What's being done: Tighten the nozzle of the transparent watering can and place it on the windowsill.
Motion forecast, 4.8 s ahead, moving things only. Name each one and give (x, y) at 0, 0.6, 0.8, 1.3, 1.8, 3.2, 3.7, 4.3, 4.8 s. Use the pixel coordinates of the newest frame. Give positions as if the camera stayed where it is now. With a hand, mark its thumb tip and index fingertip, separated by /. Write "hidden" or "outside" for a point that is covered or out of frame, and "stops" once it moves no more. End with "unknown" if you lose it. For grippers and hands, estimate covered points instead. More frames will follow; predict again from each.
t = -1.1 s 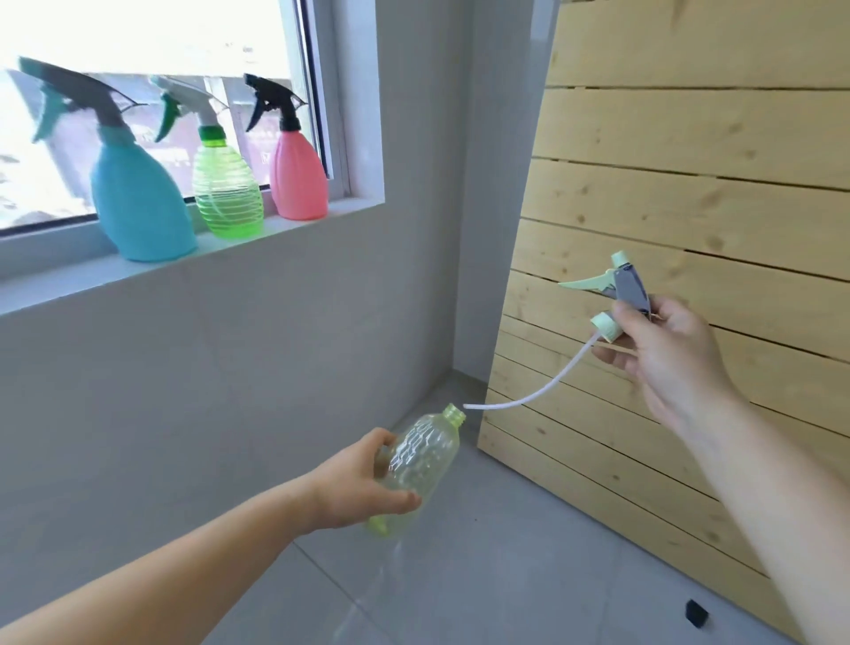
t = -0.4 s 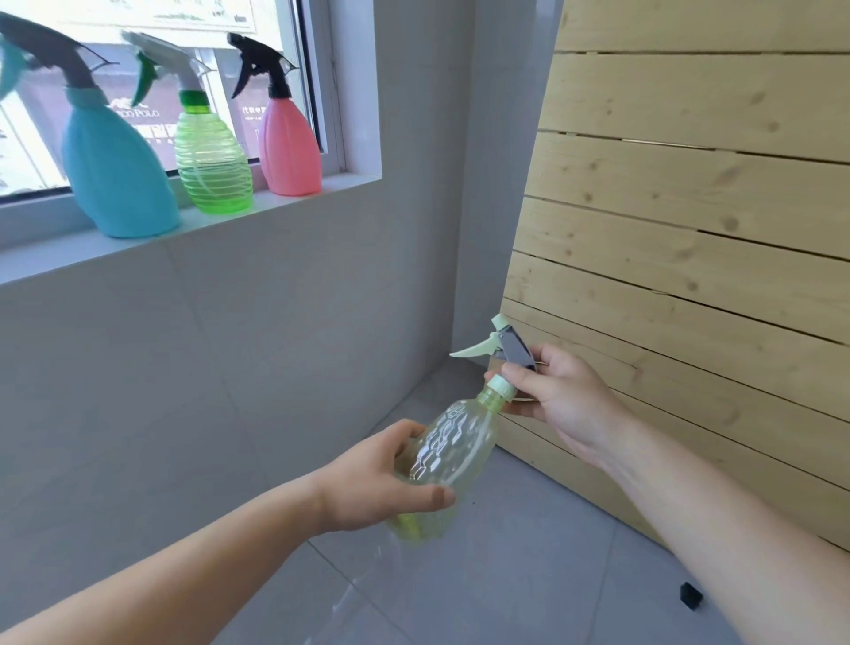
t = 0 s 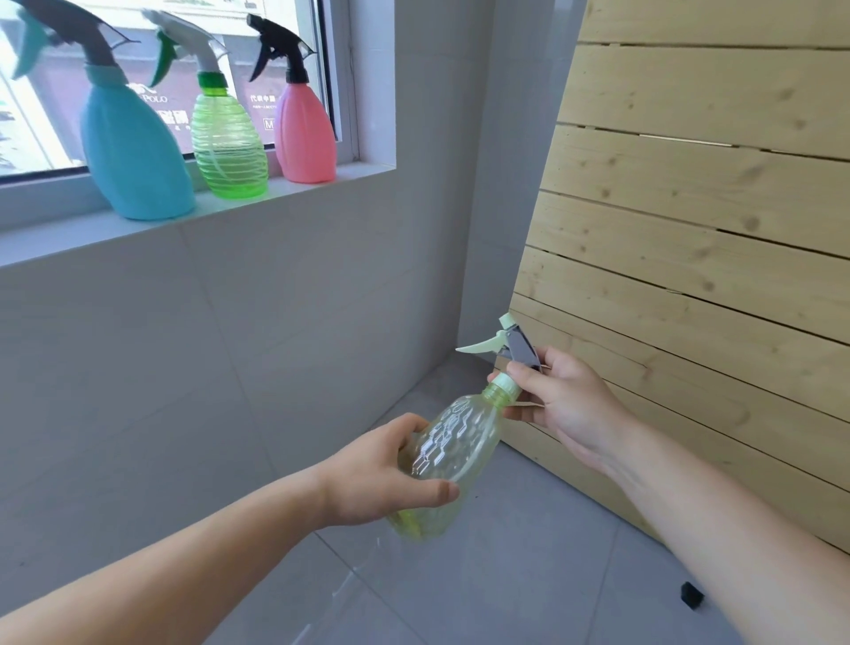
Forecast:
transparent yellow-green spray bottle: (450, 460) (451, 462) (457, 461) (455, 462) (462, 453) (471, 436) (419, 374) (17, 189) outside
grey and pale green spray nozzle: (515, 347) (512, 343) (520, 344) (521, 346) (524, 337) (504, 297) (439, 232) outside outside
left hand: (456, 489)/(443, 446) (460, 477)/(448, 457) (466, 477)/(449, 458) (467, 478)/(451, 457) (469, 471)/(450, 453) (496, 465)/(470, 430) (447, 406)/(416, 363) (3, 207)/(24, 183) outside
right hand: (508, 366)/(500, 359) (492, 381)/(494, 369) (495, 370)/(499, 366) (492, 369)/(494, 366) (497, 370)/(496, 360) (508, 341)/(490, 332) (478, 321)/(463, 301) (27, 214)/(55, 139) outside

